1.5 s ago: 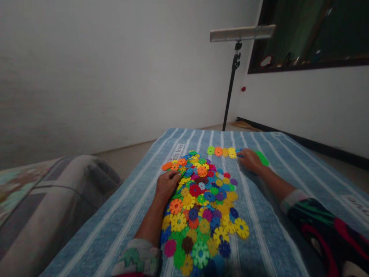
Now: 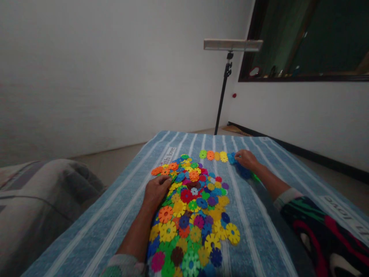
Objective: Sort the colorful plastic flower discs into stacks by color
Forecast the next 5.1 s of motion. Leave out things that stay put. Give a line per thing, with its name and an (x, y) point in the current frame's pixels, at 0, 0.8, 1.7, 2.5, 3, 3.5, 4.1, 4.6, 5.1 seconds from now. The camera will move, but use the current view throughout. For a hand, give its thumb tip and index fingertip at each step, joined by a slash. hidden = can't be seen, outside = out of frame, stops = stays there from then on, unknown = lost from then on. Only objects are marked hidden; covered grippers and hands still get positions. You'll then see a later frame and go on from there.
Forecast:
light blue flower disc: hidden hidden (216, 187) (231, 157) (231, 157) (231, 157) (231, 157) hidden hidden
light blue flower disc: hidden hidden hidden hidden hidden hidden (212, 174) (231, 157) (231, 157)
right hand: (236, 158)/(233, 161) (222, 175)/(223, 178) (220, 192)/(219, 194) (235, 160)/(234, 164) (228, 164)/(228, 167) (211, 176)/(213, 177) (213, 175)/(213, 177) (235, 158)/(233, 161) (236, 159)/(234, 163)

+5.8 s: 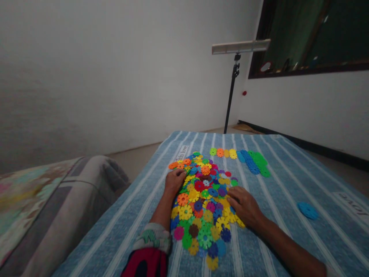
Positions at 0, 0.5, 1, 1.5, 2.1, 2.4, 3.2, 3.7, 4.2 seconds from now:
green flower disc: hidden hidden (184, 169) (202, 177) (211, 183) stops
left hand: (186, 173)/(187, 174) (190, 176)/(189, 173) (182, 169)/(185, 167) (200, 171)/(202, 172) (188, 169)/(189, 171) (177, 171)/(179, 171) (190, 173)/(190, 172) (189, 172)/(188, 174) (180, 181)/(180, 178)

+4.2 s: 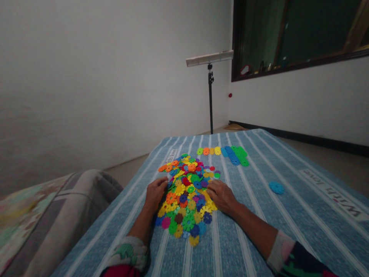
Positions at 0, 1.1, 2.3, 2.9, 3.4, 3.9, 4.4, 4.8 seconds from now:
right hand: (208, 190)/(208, 195) (209, 194)/(209, 198) (214, 197)/(212, 201) (213, 196)/(211, 202) (213, 196)/(211, 201) (213, 192)/(212, 197) (208, 169)/(207, 170) (203, 168)/(203, 170)

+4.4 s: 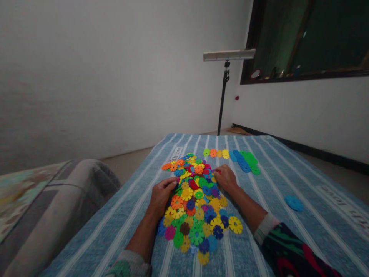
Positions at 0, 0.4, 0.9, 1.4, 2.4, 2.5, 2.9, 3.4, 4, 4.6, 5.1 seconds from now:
light blue flower disc: hidden (207, 172) (213, 168) (233, 154) (233, 155) (233, 155) (233, 155) (233, 155) (233, 155) (233, 155) hidden
light blue flower disc: hidden hidden hidden hidden hidden hidden hidden (212, 175) (213, 176) (213, 176) (229, 161)
right hand: (216, 172)/(214, 173) (210, 170)/(209, 172) (216, 165)/(214, 167) (237, 156)/(236, 158) unknown

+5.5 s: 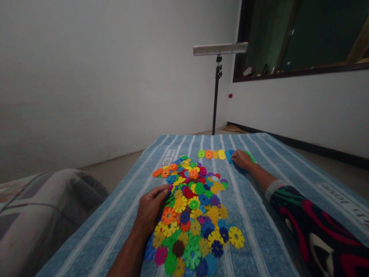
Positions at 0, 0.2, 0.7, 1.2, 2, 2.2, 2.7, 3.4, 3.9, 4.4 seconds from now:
light blue flower disc: hidden hidden hidden (209, 183) (208, 179) (222, 163) (229, 156) stops
right hand: (234, 159)/(233, 163) (235, 159)/(234, 162) (221, 173)/(220, 175) (215, 186)/(213, 187) (210, 183)/(209, 184) (223, 162)/(221, 164) (232, 160)/(231, 162) (221, 166)/(218, 167) (205, 183)/(203, 186) (203, 188)/(199, 191)

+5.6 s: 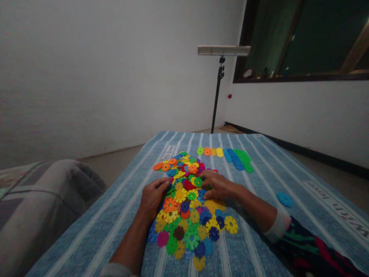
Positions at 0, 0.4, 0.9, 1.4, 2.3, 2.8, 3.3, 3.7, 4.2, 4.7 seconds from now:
green flower disc: hidden (204, 179) (243, 159) (244, 162) stops
yellow flower disc: hidden hidden hidden hidden hidden hidden (193, 180) (193, 179) (203, 160) (212, 172)
right hand: (203, 200)/(203, 193) (204, 189)/(205, 189) (240, 162)/(239, 165) (241, 164)/(239, 165) (195, 189)/(196, 183) (197, 190)/(199, 186) (196, 189)/(194, 185) (194, 186)/(190, 179) (201, 169)/(203, 161) (216, 173)/(213, 176)

